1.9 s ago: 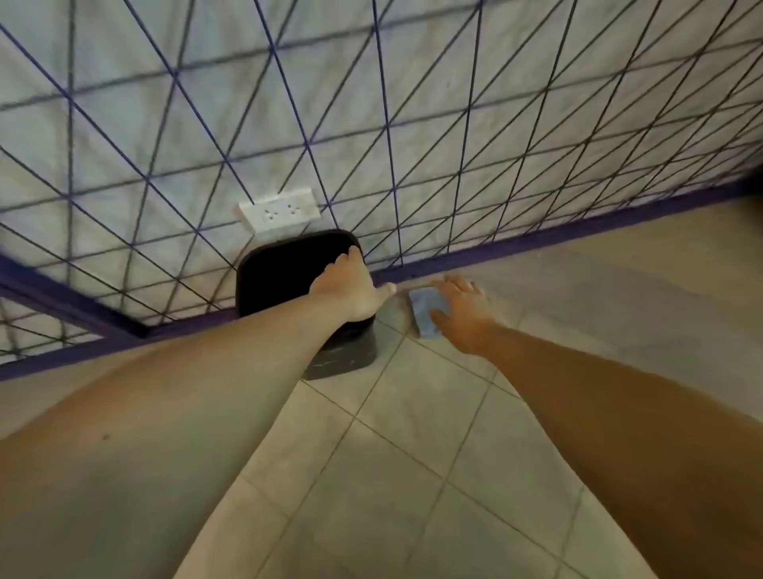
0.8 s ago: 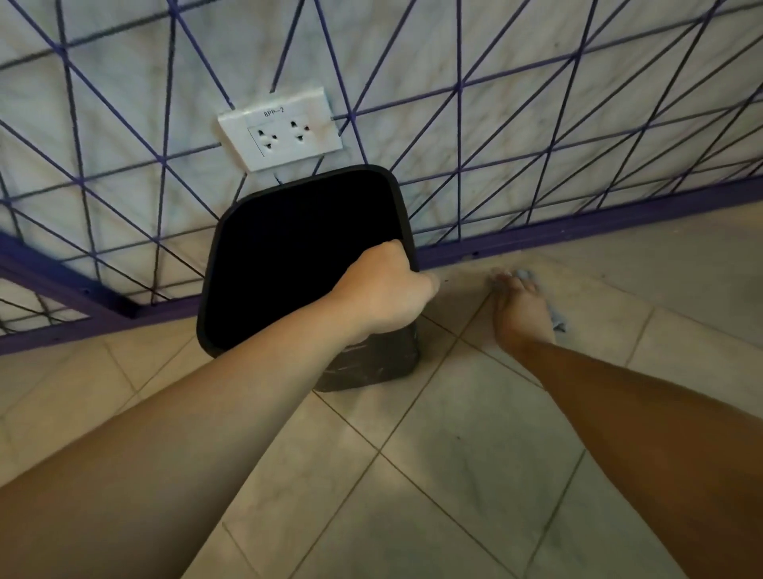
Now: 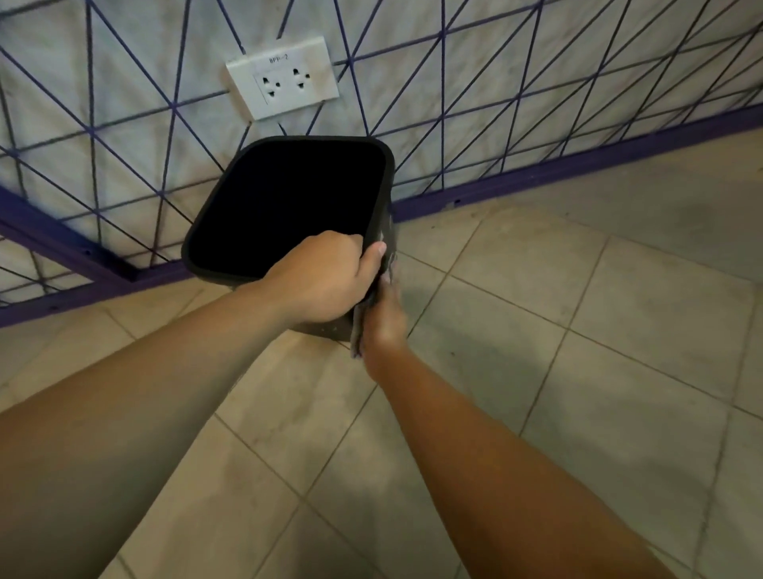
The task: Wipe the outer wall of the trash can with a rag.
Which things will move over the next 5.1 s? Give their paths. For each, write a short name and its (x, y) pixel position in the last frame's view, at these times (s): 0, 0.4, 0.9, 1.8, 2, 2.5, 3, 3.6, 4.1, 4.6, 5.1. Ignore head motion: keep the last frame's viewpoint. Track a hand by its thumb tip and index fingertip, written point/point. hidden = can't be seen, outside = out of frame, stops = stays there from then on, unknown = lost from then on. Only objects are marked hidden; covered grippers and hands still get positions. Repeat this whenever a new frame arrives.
blue-gray rag: (368, 304) (383, 288) (388, 287) (389, 290) (388, 290) (391, 293) (390, 290) (390, 285) (386, 286) (389, 285) (393, 292)
left hand: (383, 237)/(356, 274) (377, 238)/(347, 272) (378, 233)/(347, 269) (377, 234)/(347, 272) (375, 233)/(346, 273) stops
right hand: (384, 272)/(392, 264) (373, 282)/(366, 284) (380, 290)/(372, 290) (382, 273)/(377, 283) (379, 282)/(374, 285) (382, 282)/(378, 286) (375, 283)/(368, 285) (374, 282)/(371, 281) (363, 281)/(360, 275) (373, 282)/(369, 278) (376, 291)/(371, 285)

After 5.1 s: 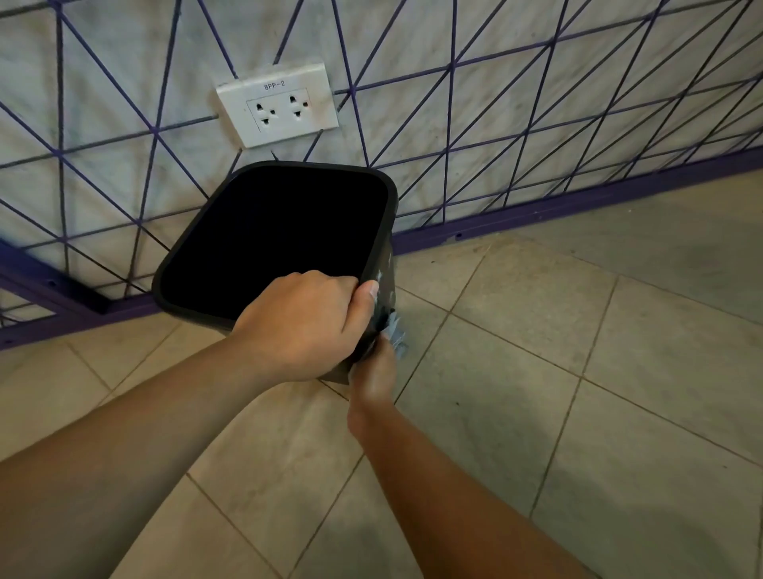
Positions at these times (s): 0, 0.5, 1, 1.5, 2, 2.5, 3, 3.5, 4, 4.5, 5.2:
blue-gray rag: (391, 334) (385, 333) (391, 330) (392, 326) (388, 328) (400, 275) (400, 283) (397, 291) (401, 280) stops
left hand: (376, 276)/(348, 319) (374, 274)/(348, 321) (377, 277)/(344, 321) (377, 279)/(343, 321) (374, 281)/(342, 322) (378, 295)/(341, 323) stops
right hand: (373, 333)/(367, 325) (361, 328)/(361, 318) (379, 323)/(371, 321) (383, 326)/(371, 323) (372, 336)/(360, 329) (398, 290)/(376, 293) (391, 289)/(368, 291) (385, 293)/(362, 295) (393, 285)/(369, 287) stops

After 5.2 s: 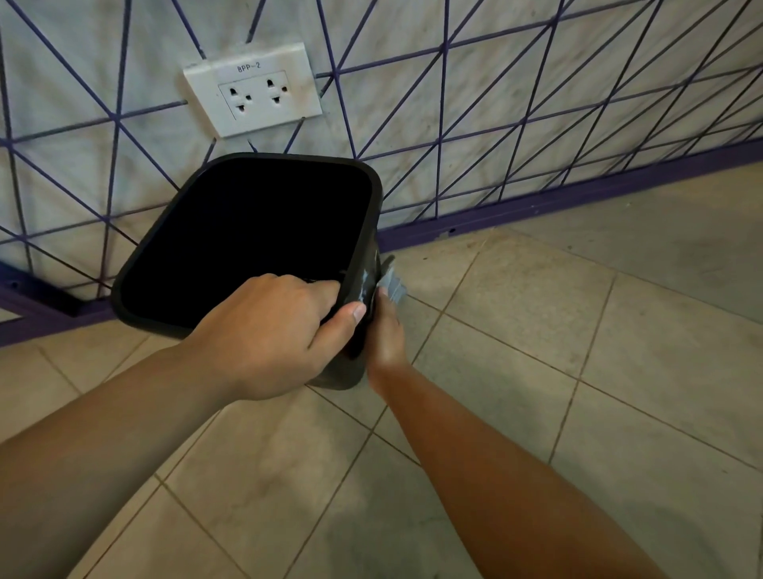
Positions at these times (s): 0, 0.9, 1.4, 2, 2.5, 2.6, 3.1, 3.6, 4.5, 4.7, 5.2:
blue-gray rag: (390, 284) (389, 288) (388, 292) (389, 290) (385, 295) (388, 296) (387, 294) (389, 299) (390, 290) (403, 309) (382, 286)
left hand: (364, 300)/(331, 330) (363, 295)/(328, 334) (363, 298)/(323, 332) (362, 299)/(321, 336) (361, 298)/(322, 335) (361, 298)/(322, 335) (357, 296)/(323, 334) (357, 296)/(320, 334) (355, 299)/(315, 336) (358, 300)/(319, 337) (356, 296)/(314, 331)
right hand: (379, 288)/(360, 289) (372, 296)/(353, 297) (372, 293)/(359, 296) (374, 297)/(354, 297) (371, 302)/(352, 299) (375, 304)/(355, 303) (372, 306)/(352, 301) (374, 306)/(354, 303) (379, 302)/(351, 305) (405, 311)/(381, 315) (353, 324)/(368, 275)

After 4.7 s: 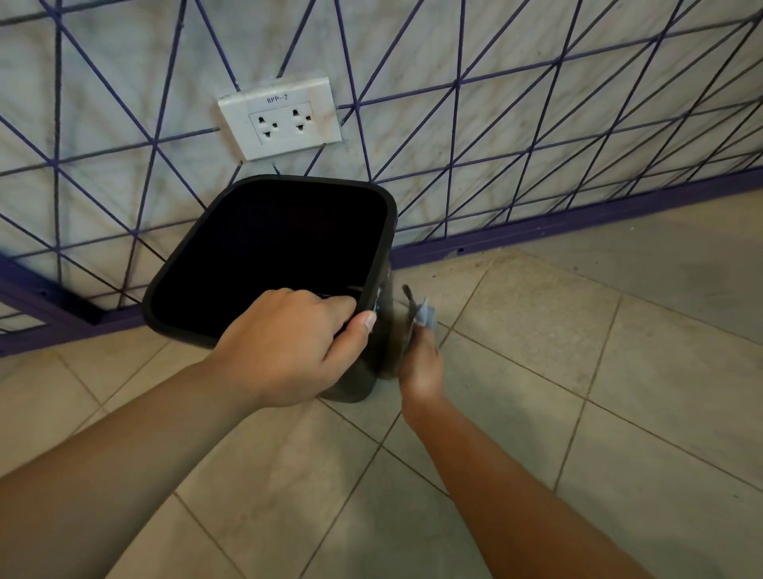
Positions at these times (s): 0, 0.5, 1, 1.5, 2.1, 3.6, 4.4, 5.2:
blue-gray rag: (412, 325) (395, 301) (406, 280) (397, 267) (390, 257) (395, 259) (387, 277) (389, 267)
left hand: (375, 314)/(337, 349) (373, 311)/(332, 342) (371, 311)/(336, 346) (372, 312)/(337, 347) (375, 303)/(340, 338) (366, 295)/(336, 338) (366, 288)/(330, 345) (364, 288)/(331, 340)
right hand: (415, 326)/(391, 330) (368, 337)/(382, 291) (380, 274)/(387, 247) (382, 279)/(408, 254) (382, 259)/(388, 235) (386, 260)/(388, 238) (372, 286)/(368, 272) (368, 284)/(366, 267)

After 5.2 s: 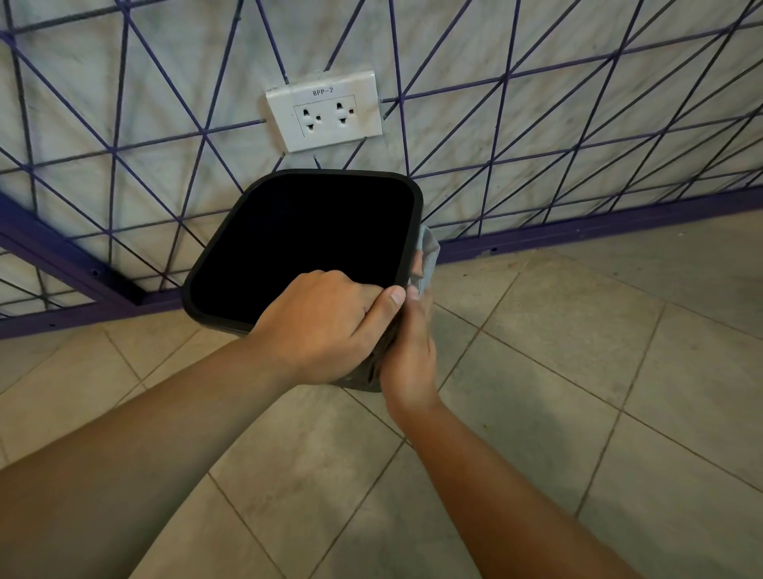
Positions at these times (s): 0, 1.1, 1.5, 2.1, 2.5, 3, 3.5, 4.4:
blue-gray rag: (424, 263) (426, 263) (427, 261) (423, 271) (423, 281) (426, 267) (424, 273) (411, 319)
right hand: (405, 278)/(401, 262) (412, 273)/(398, 258) (405, 278)/(399, 258) (399, 288)/(395, 271) (410, 284)/(400, 275) (408, 283)/(397, 273) (401, 293)/(395, 278) (413, 312)/(399, 309)

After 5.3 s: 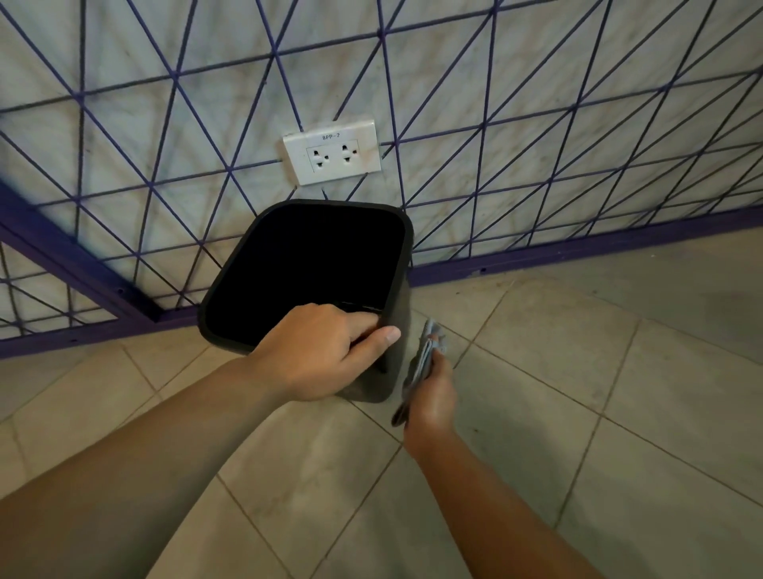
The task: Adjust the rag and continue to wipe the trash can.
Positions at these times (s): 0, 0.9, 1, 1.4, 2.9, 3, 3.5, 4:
black trash can: (316, 294) (308, 300) (306, 296) (307, 286) (323, 315) (321, 317) (319, 319) (324, 307)
blue-gray rag: (420, 364) (412, 307) (414, 302) (406, 281) (474, 376) (471, 378) (461, 391) (400, 371)
left hand: (396, 329)/(355, 356) (370, 318)/(362, 343) (373, 317)/(363, 342) (372, 311)/(351, 340) (277, 369)/(311, 360) (279, 376)/(301, 363) (374, 356)/(351, 368) (390, 341)/(356, 371)
right hand: (432, 356)/(414, 358) (388, 291)/(404, 271) (397, 288)/(407, 268) (418, 278)/(394, 267) (494, 353)/(490, 334) (491, 356)/(487, 339) (476, 368)/(466, 358) (393, 354)/(401, 348)

